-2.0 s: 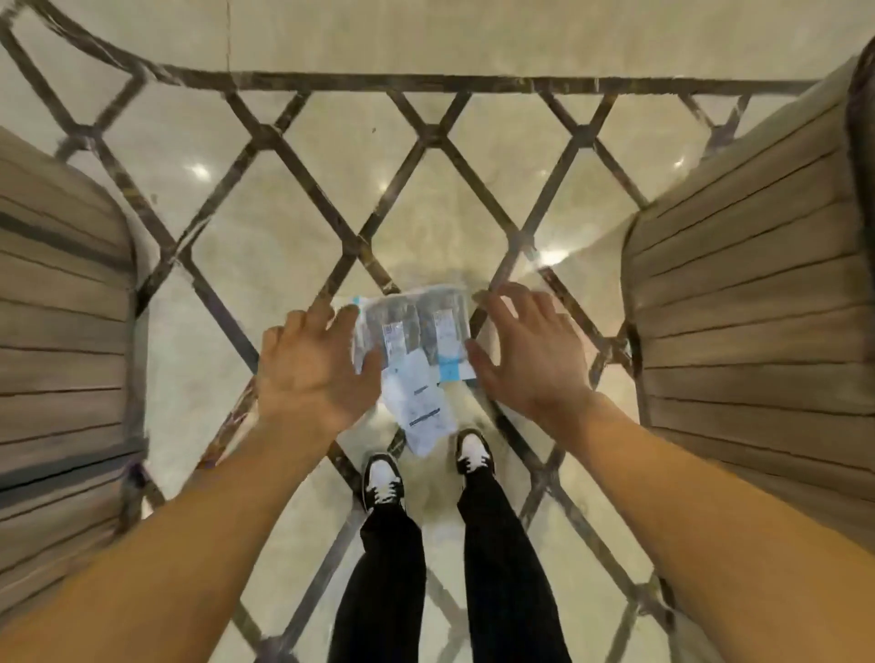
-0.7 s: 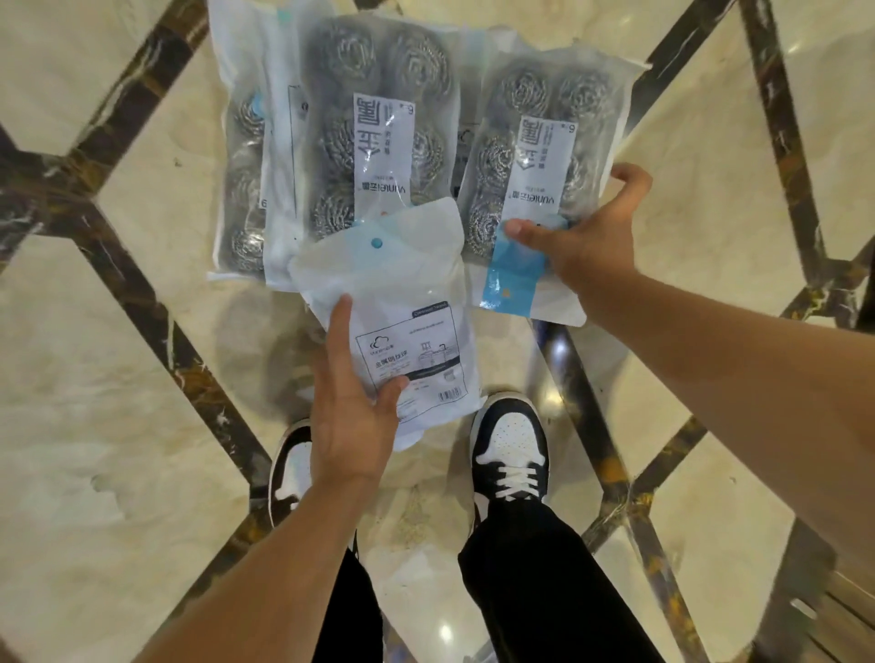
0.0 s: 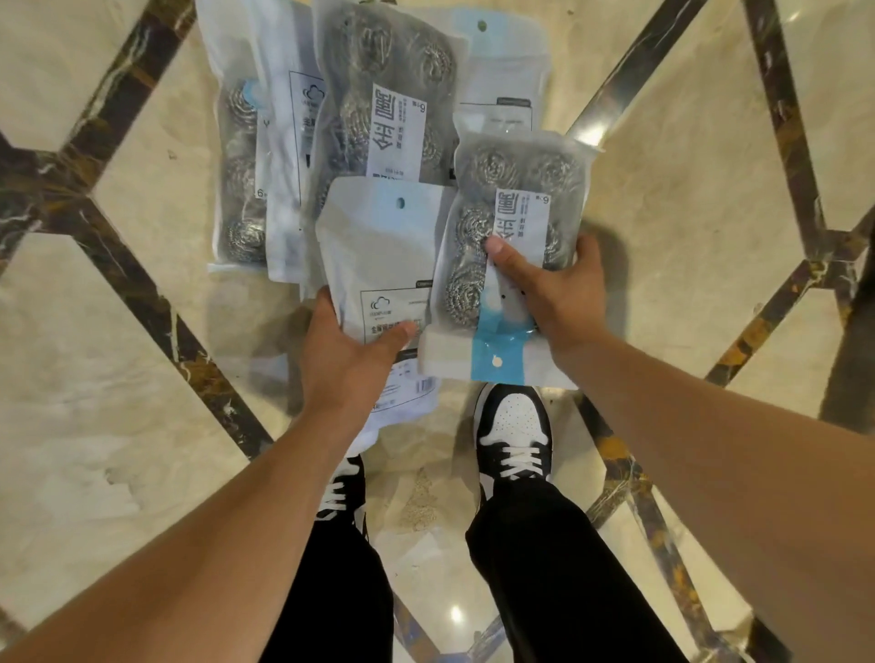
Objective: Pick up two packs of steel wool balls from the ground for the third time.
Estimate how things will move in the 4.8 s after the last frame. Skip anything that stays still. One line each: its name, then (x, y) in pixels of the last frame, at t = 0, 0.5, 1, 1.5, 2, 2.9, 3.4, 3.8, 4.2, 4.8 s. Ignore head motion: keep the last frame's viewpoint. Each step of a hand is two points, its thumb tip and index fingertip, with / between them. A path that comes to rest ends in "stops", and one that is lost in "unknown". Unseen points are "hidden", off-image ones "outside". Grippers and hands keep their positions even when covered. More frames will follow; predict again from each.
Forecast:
steel wool pack, white back label: (381, 303) (320, 331) hidden hidden hidden hidden hidden hidden hidden hidden
steel wool pack, clear with blue stripe: (510, 257) (547, 354) hidden hidden hidden hidden hidden hidden hidden hidden
left hand: (413, 326)/(361, 291) (326, 323)/(311, 297) unknown
right hand: (486, 241)/(540, 233) (545, 309)/(552, 302) unknown

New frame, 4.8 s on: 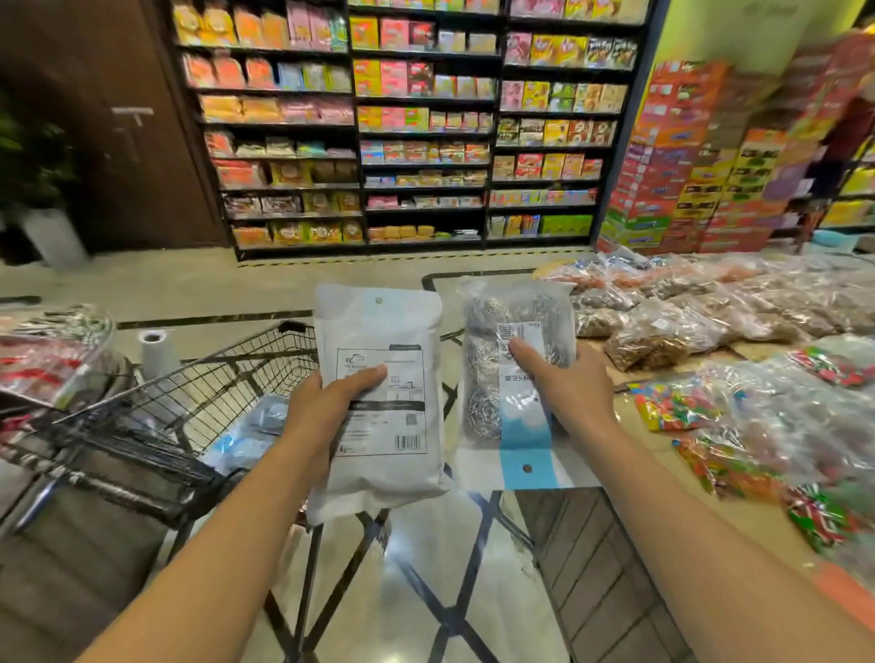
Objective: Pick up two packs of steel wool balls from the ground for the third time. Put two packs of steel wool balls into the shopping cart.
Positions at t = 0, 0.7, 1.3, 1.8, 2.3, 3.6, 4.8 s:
steel wool pack, white back label: (379, 398) (322, 312) (230, 342) (231, 410) (252, 440) (237, 390) hidden
steel wool pack, clear with blue stripe: (521, 383) (407, 283) (296, 303) (280, 366) (291, 413) (273, 371) hidden
left hand: (386, 373)/(369, 364) (327, 283)/(314, 288) (224, 320)/(215, 327) (222, 392)/(215, 402) (248, 429)/(239, 436) (217, 405)/(191, 413) unknown
right hand: (509, 333)/(548, 341) (394, 255)/(413, 259) (279, 284)/(298, 286) (253, 347)/(273, 352) (266, 399)/(281, 397) (228, 369)/(219, 367) unknown

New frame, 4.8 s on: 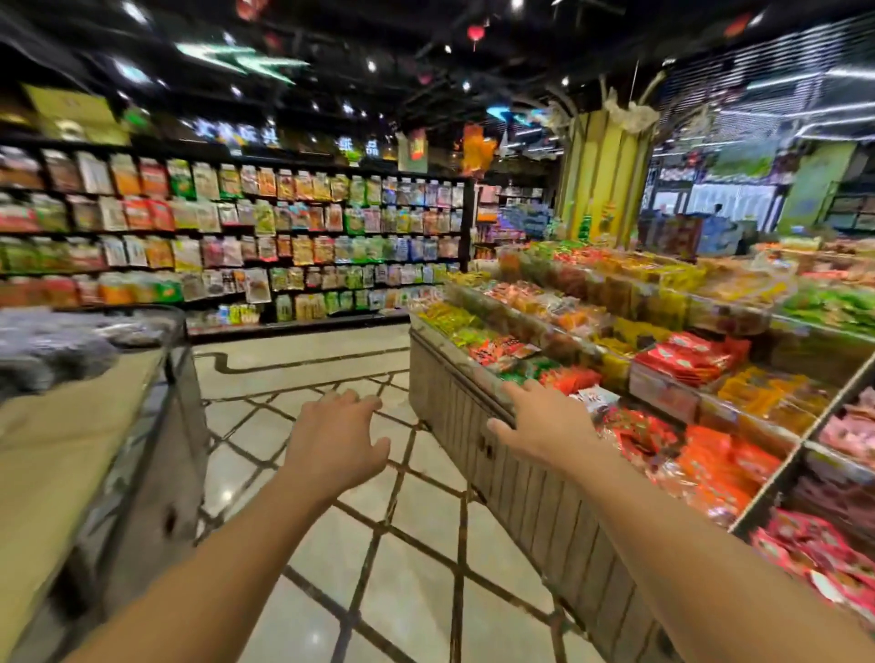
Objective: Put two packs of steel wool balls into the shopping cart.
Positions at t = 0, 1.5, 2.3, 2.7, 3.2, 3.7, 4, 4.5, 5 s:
left hand: (395, 434)/(385, 397) (300, 269)/(294, 259) (303, 276)/(296, 271) (309, 290)/(304, 288) (306, 335)/(303, 336) (315, 401)/(311, 405) (312, 431)/(309, 432) (314, 435)/(304, 438) (316, 436)/(313, 437)
right hand: (485, 415)/(500, 385) (338, 258)/(343, 248) (329, 273)/(333, 268) (331, 286)/(336, 283) (324, 332)/(328, 329) (334, 403)/(336, 402) (330, 427)/(333, 426) stops

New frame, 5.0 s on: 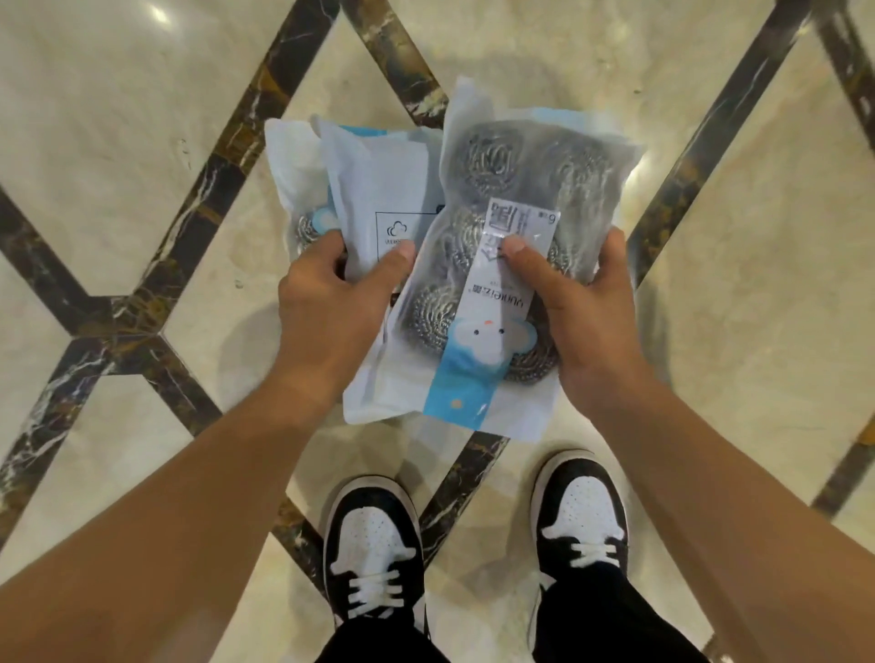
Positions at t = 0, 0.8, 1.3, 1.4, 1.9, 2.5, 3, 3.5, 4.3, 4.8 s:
steel wool pack, white back label: (390, 267) (193, 53) hidden hidden hidden hidden hidden hidden hidden hidden
steel wool pack, clear with blue stripe: (503, 271) (707, 69) hidden hidden hidden hidden hidden hidden hidden hidden
left hand: (402, 248)/(377, 280) outside unknown
right hand: (504, 255)/(547, 232) outside unknown

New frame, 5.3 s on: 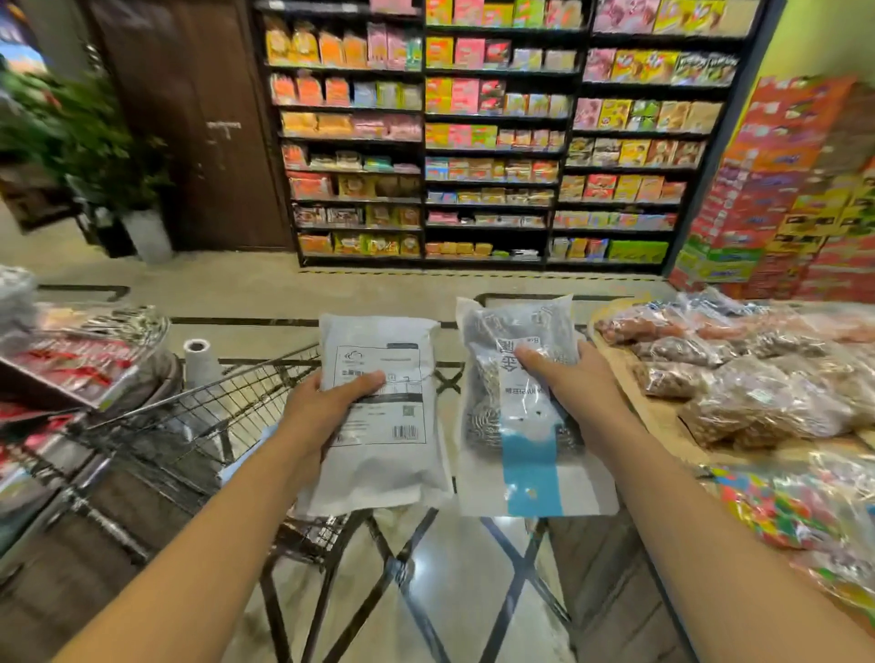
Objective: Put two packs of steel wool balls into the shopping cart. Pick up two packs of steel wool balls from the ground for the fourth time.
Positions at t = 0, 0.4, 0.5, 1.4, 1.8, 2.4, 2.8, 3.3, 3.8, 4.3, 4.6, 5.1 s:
steel wool pack, white back label: (377, 413) (333, 349) (314, 347) (243, 436) (265, 457) (266, 471) (270, 473) (270, 473) hidden hidden hidden hidden
steel wool pack, clear with blue stripe: (526, 406) (433, 334) (408, 331) (315, 397) (314, 427) (309, 440) (313, 440) (313, 440) hidden hidden hidden hidden
left hand: (386, 378)/(366, 371) (336, 319)/(315, 320) (317, 318)/(296, 319) (237, 417)/(221, 427) (261, 437)/(244, 453) (261, 450)/(239, 476) (246, 433)/(221, 442) (95, 451)/(47, 465) unknown
right hand: (511, 349)/(534, 343) (415, 292)/(444, 291) (388, 288)/(419, 289) (295, 372)/(309, 361) (291, 408)/(303, 397) (285, 419)/(298, 408) (278, 403)/(287, 388) (146, 400)/(112, 394) outside unknown

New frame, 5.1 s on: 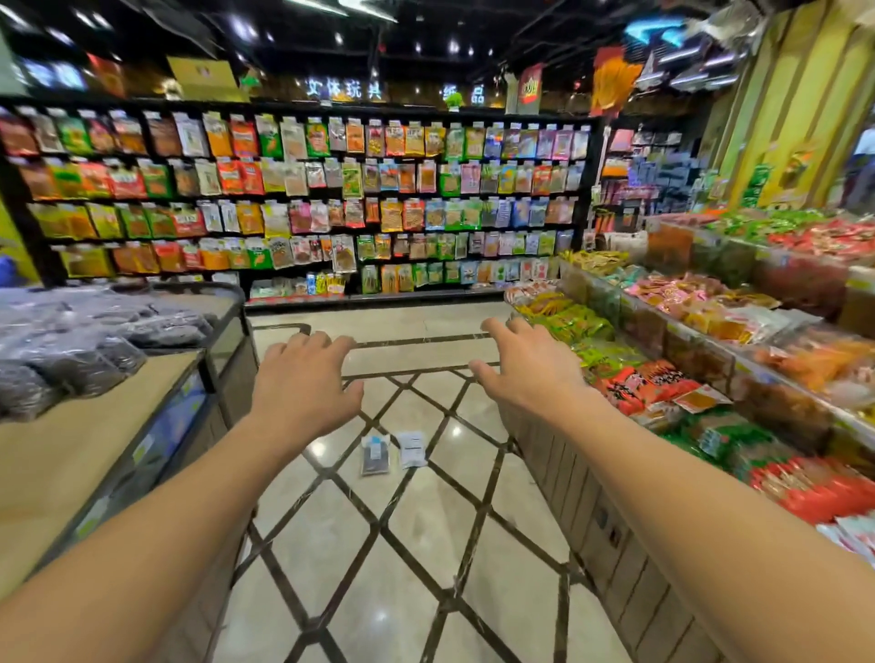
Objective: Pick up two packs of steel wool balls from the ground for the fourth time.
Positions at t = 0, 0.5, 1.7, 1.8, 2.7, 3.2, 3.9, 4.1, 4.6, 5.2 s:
steel wool pack, clear with blue stripe: (375, 454) (375, 454) (375, 454) (375, 454) (375, 454) (375, 454) (379, 450) (380, 445) (381, 434) (372, 409)
steel wool pack, white back label: (412, 448) (412, 448) (412, 448) (412, 448) (412, 448) (412, 448) (406, 447) (404, 441) (405, 432) (401, 405)
left hand: (364, 374)/(353, 335) (351, 306)/(345, 285) (365, 258)/(361, 250) (364, 259)/(360, 252) (379, 349)/(376, 353) (380, 434)/(377, 433) (387, 445)/(376, 440) (385, 437)/(377, 435) (386, 428)/(374, 431) (377, 400)/(360, 401)
right hand: (470, 359)/(484, 323) (417, 297)/(429, 280) (397, 253)/(404, 246) (396, 253)/(403, 246) (397, 359)/(401, 358) (402, 436)/(405, 432) (401, 441)/(417, 442) (401, 434)/(416, 437) (400, 424)/(412, 428) (398, 396)/(407, 399)

